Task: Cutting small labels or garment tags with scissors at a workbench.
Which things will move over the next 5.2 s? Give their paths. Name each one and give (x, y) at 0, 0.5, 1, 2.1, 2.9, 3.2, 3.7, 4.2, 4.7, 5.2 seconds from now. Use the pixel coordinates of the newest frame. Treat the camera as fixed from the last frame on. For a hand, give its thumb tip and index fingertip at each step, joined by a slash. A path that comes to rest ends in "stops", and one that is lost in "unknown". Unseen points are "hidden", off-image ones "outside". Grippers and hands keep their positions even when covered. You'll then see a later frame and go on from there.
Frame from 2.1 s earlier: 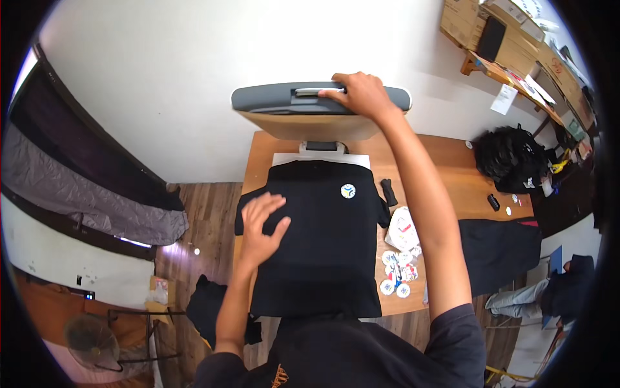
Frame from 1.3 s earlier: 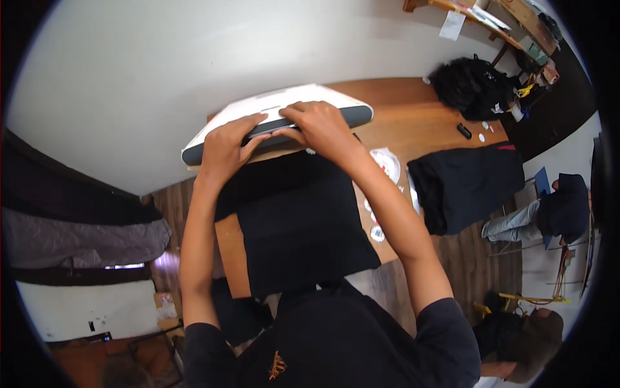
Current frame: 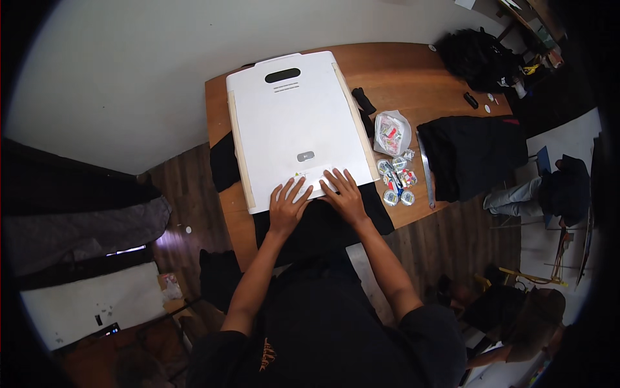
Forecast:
white plastic bag of label scraps: (391, 133) (391, 133) (391, 133) (391, 133) (394, 125) (343, 150) (337, 150) stops
black thread snips: (395, 180) (395, 180) (395, 180) (395, 180) (395, 180) (395, 180) (395, 180) (392, 176) (416, 182) (414, 184)
right hand: (320, 196)/(318, 180) (320, 199)/(318, 183) (308, 172)/(305, 157) (393, 159)/(387, 167) (394, 155)/(390, 165) (354, 175)/(350, 188) (387, 175)/(383, 184) (386, 181)/(395, 176) (406, 183)/(413, 178) (404, 182)/(410, 177)

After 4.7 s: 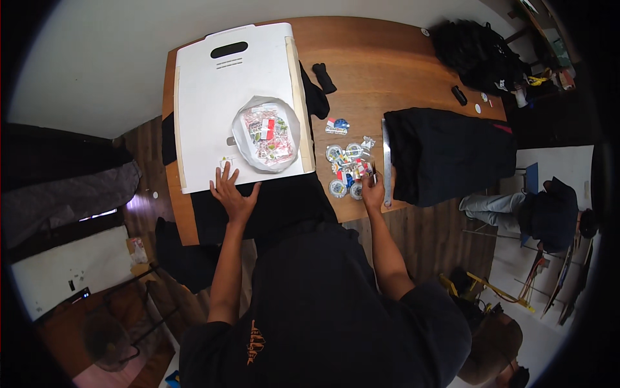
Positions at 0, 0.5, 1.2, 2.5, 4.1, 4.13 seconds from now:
black thread snips: (373, 175) (370, 176) (362, 181) (368, 147) (316, 154) (316, 154)
small printed logo label: hidden hidden hidden (354, 148) (292, 170) (291, 171)
left hand: (254, 179)/(233, 166) (251, 179)/(232, 166) (250, 178)/(231, 165) (275, 181)/(277, 175) (272, 184)/(273, 182) (272, 185)/(274, 183)
right hand: (362, 174)/(371, 169) (359, 173)/(368, 168) (349, 178)/(361, 172) (345, 148)/(353, 142) (314, 151)/(300, 154) (314, 151)/(301, 154)

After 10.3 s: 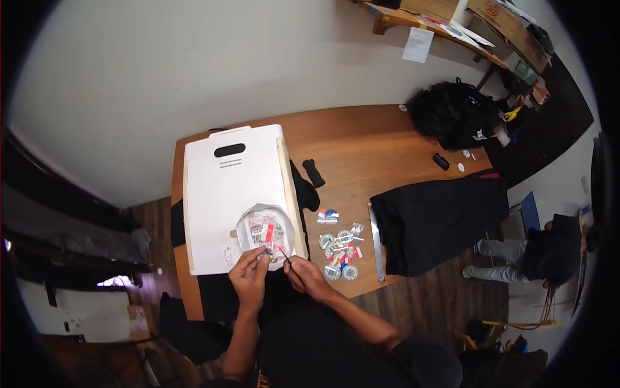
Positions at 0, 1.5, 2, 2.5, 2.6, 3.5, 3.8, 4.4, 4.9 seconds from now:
small printed logo label: (269, 254) (256, 245) (262, 246) hidden hidden hidden (265, 244) stops
left hand: (262, 256)/(260, 245) (253, 247)/(250, 234) (260, 249)/(255, 235) unknown
right hand: (291, 262)/(282, 271) (282, 252)/(271, 262) (286, 253)/(275, 266) unknown

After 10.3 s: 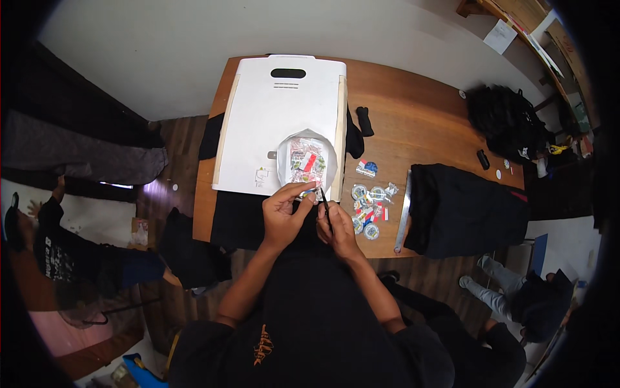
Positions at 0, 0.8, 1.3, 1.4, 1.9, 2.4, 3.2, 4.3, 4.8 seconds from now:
black thread snips: (325, 204) (324, 203) (324, 203) (324, 203) (325, 202) (336, 193) (345, 189) (352, 191) (353, 192)
small printed logo label: (310, 193) (310, 193) (311, 193) (311, 193) (310, 189) (313, 187) (318, 189) (329, 191) (328, 190)
left hand: (306, 195)/(307, 181) (306, 194)/(309, 181) (306, 195)/(310, 182) (306, 195)/(310, 182) (307, 193)/(307, 178) (311, 195)/(304, 173) (305, 188)/(302, 172) (296, 170)/(293, 153) (300, 172)/(296, 156)

